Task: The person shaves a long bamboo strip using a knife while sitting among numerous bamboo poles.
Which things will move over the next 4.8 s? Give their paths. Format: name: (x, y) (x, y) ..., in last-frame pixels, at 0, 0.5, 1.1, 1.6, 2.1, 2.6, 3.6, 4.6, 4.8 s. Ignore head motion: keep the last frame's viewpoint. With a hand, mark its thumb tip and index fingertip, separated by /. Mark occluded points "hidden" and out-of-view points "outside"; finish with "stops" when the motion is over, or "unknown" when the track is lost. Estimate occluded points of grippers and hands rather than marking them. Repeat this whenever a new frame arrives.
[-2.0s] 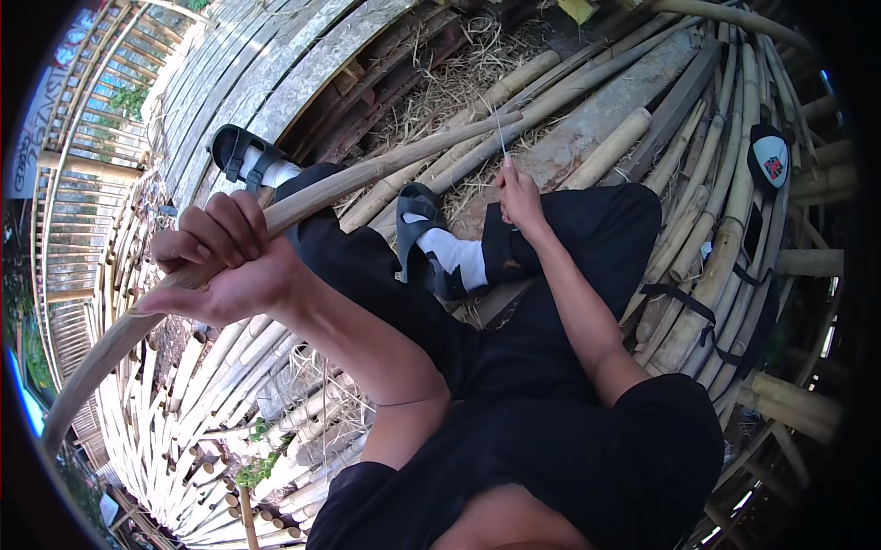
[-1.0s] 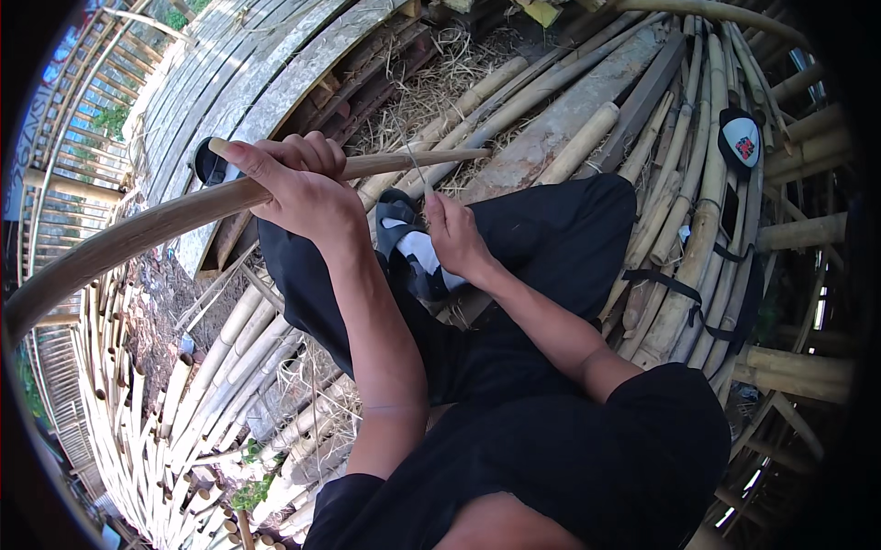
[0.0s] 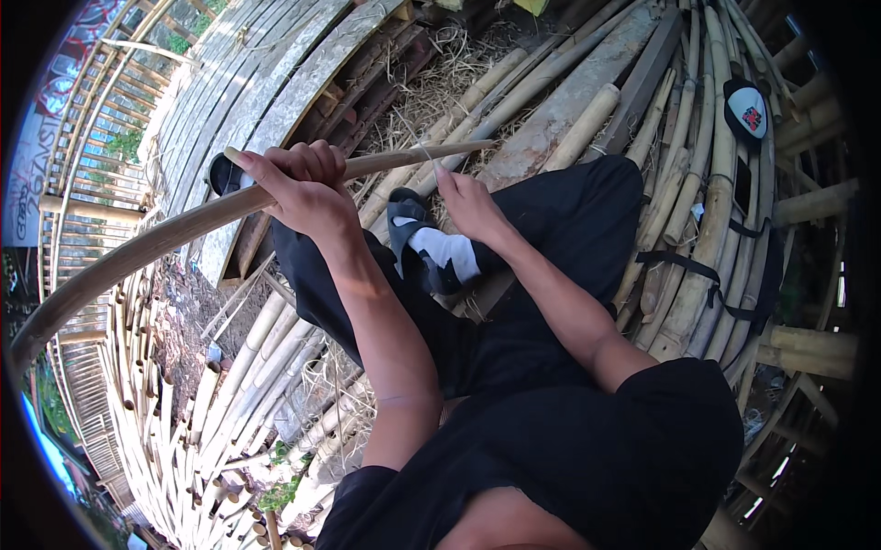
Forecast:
long bamboo strip: (352, 168) (367, 156) (375, 149) (355, 158) (357, 154) stops
knife with black handle: (434, 162) (455, 160) (486, 160) (485, 164) (474, 154) (490, 152) (474, 149) (471, 156) (487, 157)
left hand: (237, 157)/(296, 186) (247, 145)/(308, 177) (268, 126)/(319, 169) (227, 171)/(304, 175) (227, 177)/(309, 186) (229, 173)/(309, 185) (220, 163)/(293, 177) (223, 170)/(297, 176) (225, 163)/(300, 173)
right hand: (441, 166)/(445, 195) (461, 169)/(468, 192) (486, 164)/(494, 183) (488, 162)/(488, 187) (482, 153)/(481, 187) (492, 152)/(489, 185) (480, 155)/(484, 181) (478, 156)/(476, 180) (487, 158)/(487, 179)

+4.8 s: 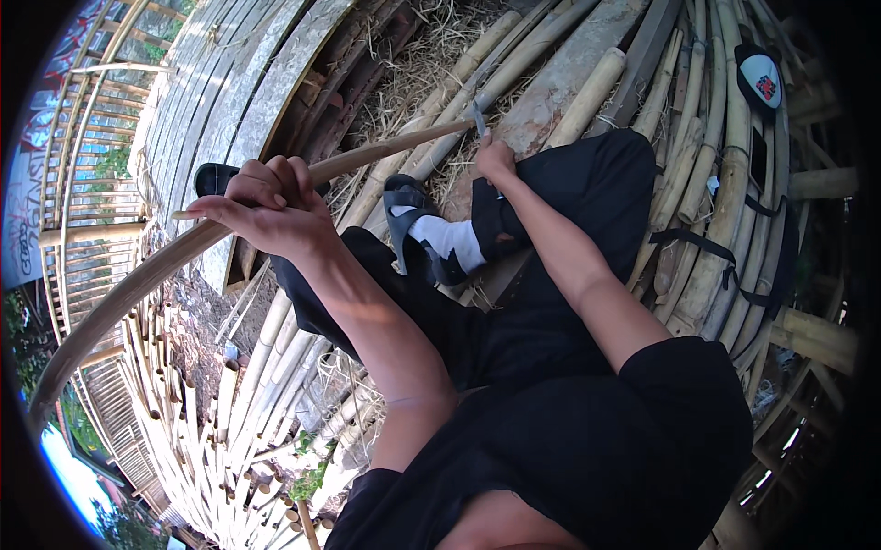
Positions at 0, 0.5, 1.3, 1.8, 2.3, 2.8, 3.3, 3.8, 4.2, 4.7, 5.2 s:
long bamboo strip: (322, 170) (315, 175) (317, 177) (307, 182) (304, 195) (312, 180) (298, 177) (301, 177) (302, 177) (306, 176) (297, 186)
knife with black handle: (483, 131) (444, 127) (458, 127) (429, 128) (469, 131) (473, 134) (451, 135) (473, 135) (466, 132) (460, 133) (431, 146)
left hand: (185, 216)/(267, 205) (185, 219)/(266, 208) (188, 216)/(269, 210) (185, 224)/(262, 217) (169, 260)/(252, 247) (176, 226)/(257, 222) (173, 221)/(247, 218) (172, 211)/(249, 210) (172, 216)/(246, 213) (175, 212)/(251, 210) (176, 224)/(252, 220)
right hand: (483, 133)/(485, 153) (461, 126)/(464, 154) (465, 132)/(470, 155) (448, 137)/(457, 160) (474, 135)/(478, 163) (475, 136)/(477, 159) (460, 138)/(468, 162) (472, 134)/(475, 160) (462, 134)/(463, 162) (461, 137)/(464, 165) (436, 147)/(446, 176)

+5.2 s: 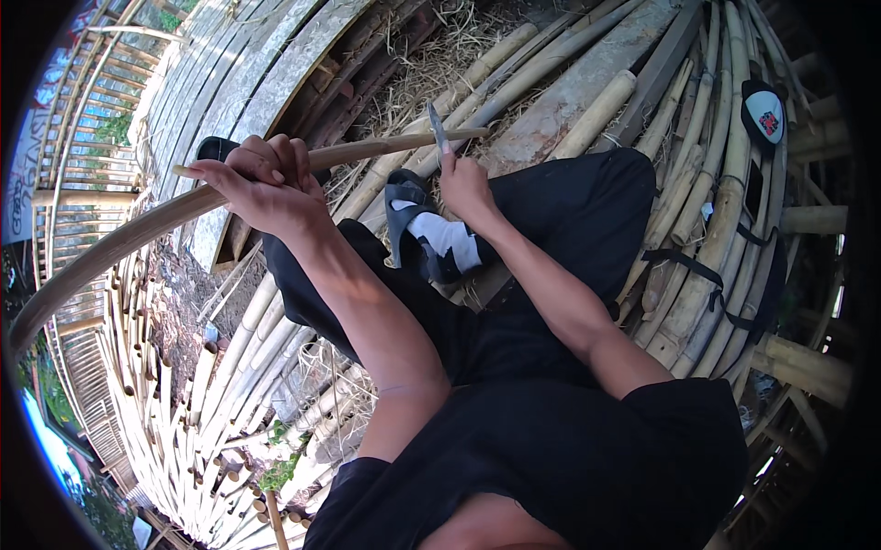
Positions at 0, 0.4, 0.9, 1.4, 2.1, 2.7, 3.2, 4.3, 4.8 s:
long bamboo strip: (319, 158) (318, 160) (321, 166) (323, 165) (267, 252) (272, 265) (283, 249) (281, 261) (277, 265)
knife with black handle: (443, 143) (431, 140) (441, 144) (450, 147) (444, 161) (479, 136) (448, 152) (475, 150) (450, 162)
left hand: (187, 179)/(266, 187) (186, 179)/(263, 189) (192, 177)/(272, 189) (197, 170)/(273, 190) (126, 369)/(128, 301) (134, 417)/(173, 373) (124, 411)/(163, 367) (132, 427)/(170, 380) (131, 429)/(171, 381)
right hand: (448, 145)/(453, 175) (441, 145)/(445, 178) (453, 150)/(457, 179) (456, 150)/(458, 183) (448, 164)/(455, 189) (485, 140)/(493, 159) (457, 155)/(470, 178) (476, 152)/(485, 175) (456, 164)/(466, 190)

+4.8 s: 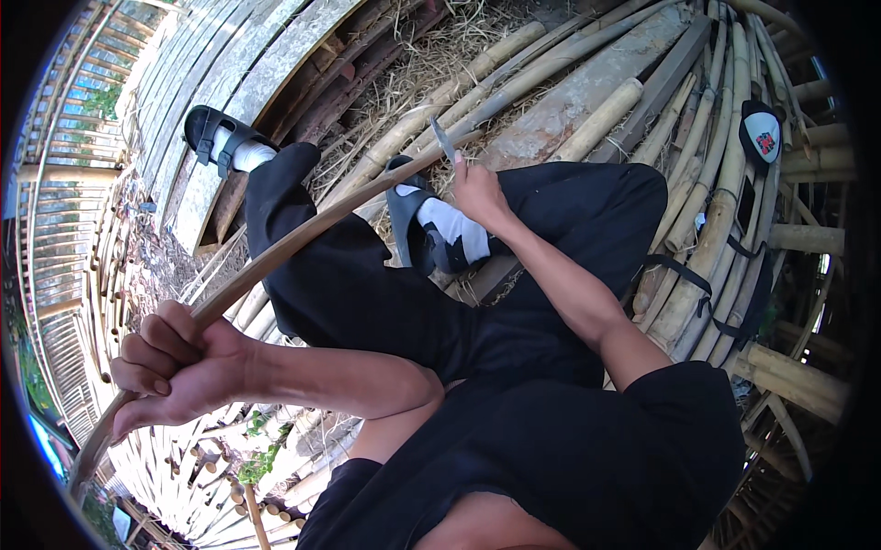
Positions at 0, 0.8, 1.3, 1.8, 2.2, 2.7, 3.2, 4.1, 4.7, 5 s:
knife with black handle: (452, 153) (425, 158) (437, 161) (454, 162) (471, 157) (465, 148) (459, 157) (447, 155) (421, 155) (420, 163)
left hand: (116, 442)/(157, 384) (118, 447)/(160, 388) (119, 447)/(159, 388) (117, 451)/(159, 389) (113, 445)/(154, 382) (104, 435)/(145, 368) (107, 440)/(147, 375) (105, 437)/(148, 370) (106, 438)/(147, 373) (109, 444)/(151, 377)
right hand: (458, 155)/(465, 182) (438, 164)/(445, 194) (448, 165)/(455, 195) (456, 169)/(458, 197) (468, 155)/(470, 179) (467, 152)/(466, 177) (465, 163)/(463, 190) (453, 163)/(454, 191) (429, 165)/(429, 196) (429, 175)/(431, 209)

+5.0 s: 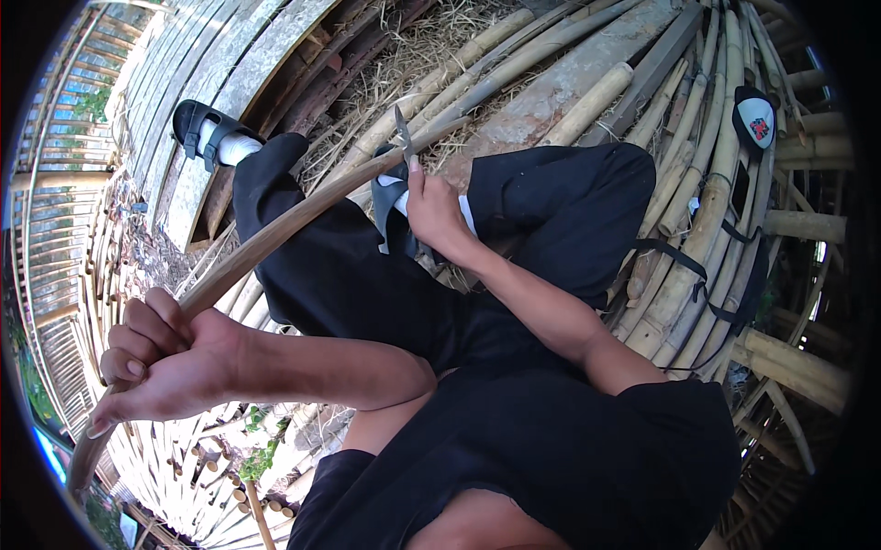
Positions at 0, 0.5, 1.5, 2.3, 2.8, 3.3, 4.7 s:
long bamboo strip: (266, 241) (265, 248) (262, 247) (258, 244) (264, 241) (260, 239) (298, 241)
knife with black handle: (409, 151) (423, 163) (409, 166) (447, 167) (403, 156) (397, 140) (504, 155)
left hand: (101, 441)/(139, 372) (100, 442)/(136, 372) (101, 443)/(138, 373) (99, 436)/(144, 368) (98, 437)/(145, 373) (101, 434)/(148, 372) (136, 471)/(190, 410)
right hand: (418, 163)/(421, 197) (429, 166)/(436, 193) (434, 178)/(433, 220) (452, 174)/(451, 201) (412, 160)/(418, 202) (404, 134)/(410, 176) (499, 160)/(498, 160)

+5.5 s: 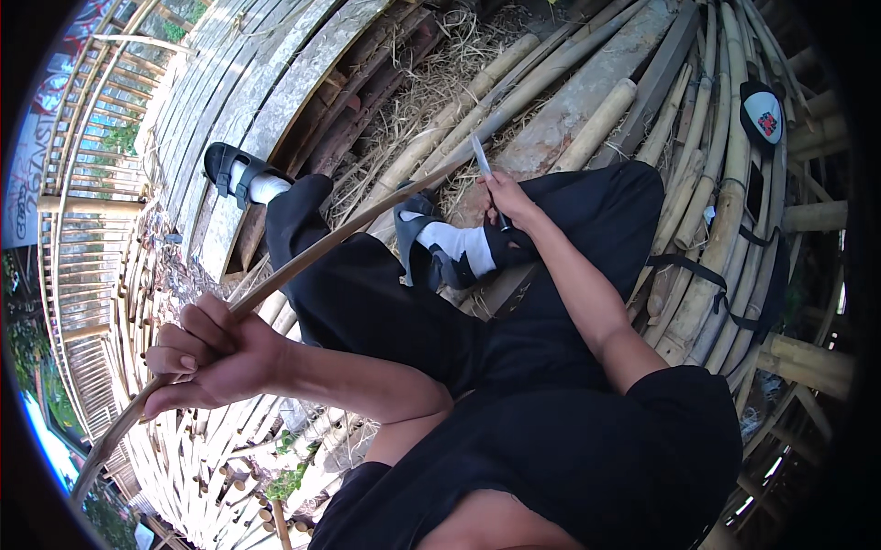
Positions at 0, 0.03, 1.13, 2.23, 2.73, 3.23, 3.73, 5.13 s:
knife with black handle: (487, 173) (488, 172) (462, 173) (474, 168) (450, 182) (437, 185) (470, 190) (482, 185)
left hand: (151, 422)/(193, 369) (151, 421)/(193, 369) (155, 431)/(199, 375) (146, 435)/(193, 374) (145, 438)/(193, 368) (145, 444)/(189, 381) unknown
right hand: (485, 175)/(480, 188) (487, 174)/(482, 189) (471, 177)/(471, 215) (473, 175)/(473, 219) (457, 188)/(465, 229) (454, 192)/(467, 232) (471, 195)/(476, 230) (472, 188)/(470, 209)

